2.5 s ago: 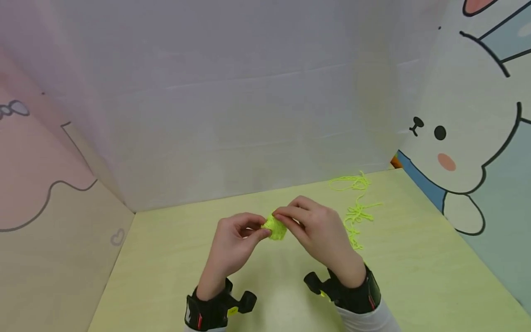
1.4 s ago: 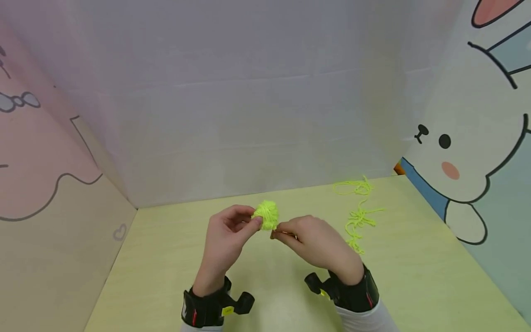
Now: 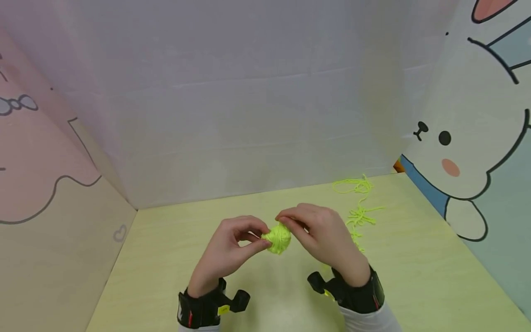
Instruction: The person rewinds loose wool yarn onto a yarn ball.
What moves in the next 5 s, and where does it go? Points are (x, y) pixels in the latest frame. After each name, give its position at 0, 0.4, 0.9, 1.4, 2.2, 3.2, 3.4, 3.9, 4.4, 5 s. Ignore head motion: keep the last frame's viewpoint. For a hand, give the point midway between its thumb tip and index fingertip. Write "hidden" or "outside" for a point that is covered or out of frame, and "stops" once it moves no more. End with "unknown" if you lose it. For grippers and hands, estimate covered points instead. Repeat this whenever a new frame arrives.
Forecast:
neon yellow yarn ball: (278, 239) (276, 240) (260, 213) (253, 210) (272, 239) (248, 207) (244, 203) (255, 211) (269, 234) (266, 234)
left hand: (270, 240) (268, 238) (253, 217) (247, 215) (262, 242) (242, 212) (238, 207) (250, 215) (261, 236) (257, 237)
right hand: (279, 222) (271, 225) (264, 243) (268, 239) (274, 225) (269, 241) (269, 244) (273, 228) (278, 216) (271, 226)

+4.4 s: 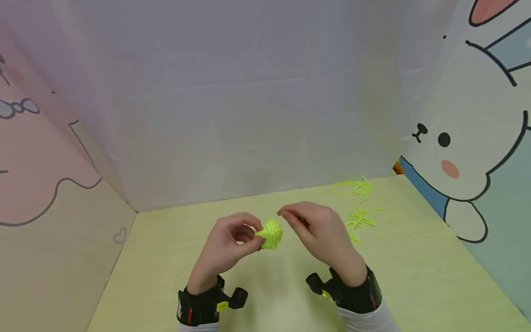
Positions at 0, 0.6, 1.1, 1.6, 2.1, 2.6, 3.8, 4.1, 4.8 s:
neon yellow yarn ball: (270, 234) (268, 235) (257, 208) (251, 206) (264, 223) (272, 243) (256, 218) (266, 231) (265, 226)
left hand: (263, 237) (259, 237) (250, 212) (246, 210) (257, 227) (261, 242) (256, 216) (264, 230) (270, 223)
right hand: (280, 216) (273, 226) (264, 240) (268, 246) (284, 219) (282, 217) (265, 238) (271, 221) (271, 213)

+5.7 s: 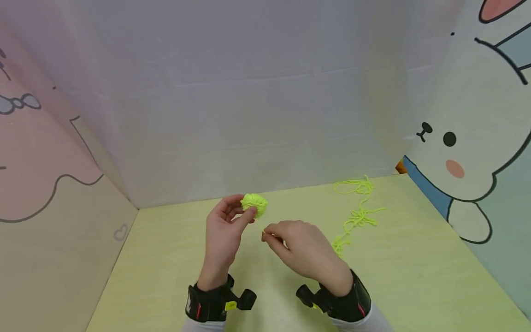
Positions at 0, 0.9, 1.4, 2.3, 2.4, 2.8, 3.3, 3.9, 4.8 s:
neon yellow yarn ball: (255, 206) (279, 232) (271, 215) (264, 210) (267, 214) (275, 227) (273, 226) (256, 210) (258, 206)
left hand: (251, 204) (275, 229) (265, 209) (260, 206) (265, 210) (273, 226) (269, 224) (250, 207) (254, 205)
right hand: (263, 240) (279, 216) (279, 220) (277, 229) (279, 224) (282, 216) (277, 216) (265, 238) (267, 243)

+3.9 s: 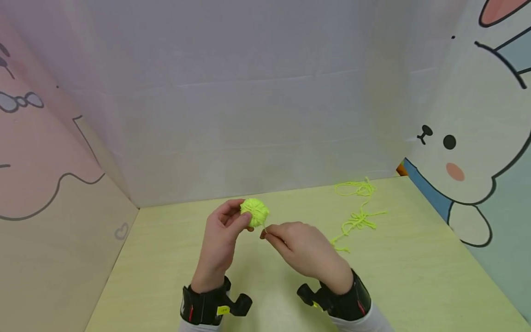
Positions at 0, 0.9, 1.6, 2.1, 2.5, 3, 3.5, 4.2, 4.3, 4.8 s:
neon yellow yarn ball: (255, 212) (257, 208) (280, 230) (275, 229) (261, 212) (256, 207) (276, 229) (280, 242) (277, 237) (259, 208)
left hand: (249, 209) (253, 207) (276, 224) (270, 222) (254, 208) (252, 203) (272, 224) (274, 234) (272, 229) (253, 206)
right hand: (264, 239) (265, 244) (287, 213) (279, 215) (266, 239) (270, 242) (290, 218) (284, 215) (281, 218) (268, 246)

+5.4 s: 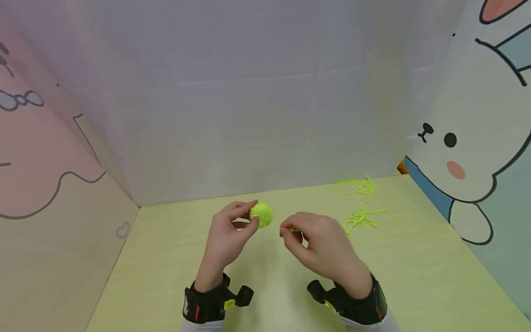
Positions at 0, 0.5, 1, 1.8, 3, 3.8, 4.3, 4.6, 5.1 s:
neon yellow yarn ball: (261, 215) (276, 240) (277, 246) (252, 202) (284, 228) (264, 207) (258, 207) (268, 218) (281, 242)
left hand: (258, 211) (273, 233) (273, 238) (246, 200) (279, 225) (259, 203) (254, 204) (265, 214) (277, 233)
right hand: (282, 234) (288, 215) (285, 214) (267, 249) (287, 212) (274, 230) (276, 237) (280, 226) (288, 210)

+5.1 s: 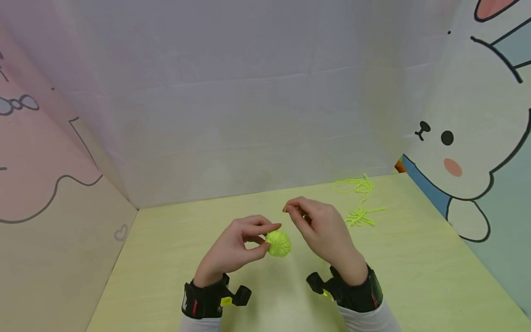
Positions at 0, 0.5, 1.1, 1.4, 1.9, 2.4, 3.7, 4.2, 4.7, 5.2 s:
neon yellow yarn ball: (278, 243) (252, 206) (267, 217) (278, 238) (249, 206) (265, 220) (266, 211) (280, 231) (265, 214) (268, 216)
left hand: (274, 235) (248, 204) (264, 213) (272, 227) (242, 199) (261, 214) (261, 207) (275, 223) (260, 208) (265, 211)
right hand: (284, 212) (268, 237) (272, 230) (278, 217) (272, 240) (278, 226) (273, 237) (281, 218) (273, 232) (273, 233)

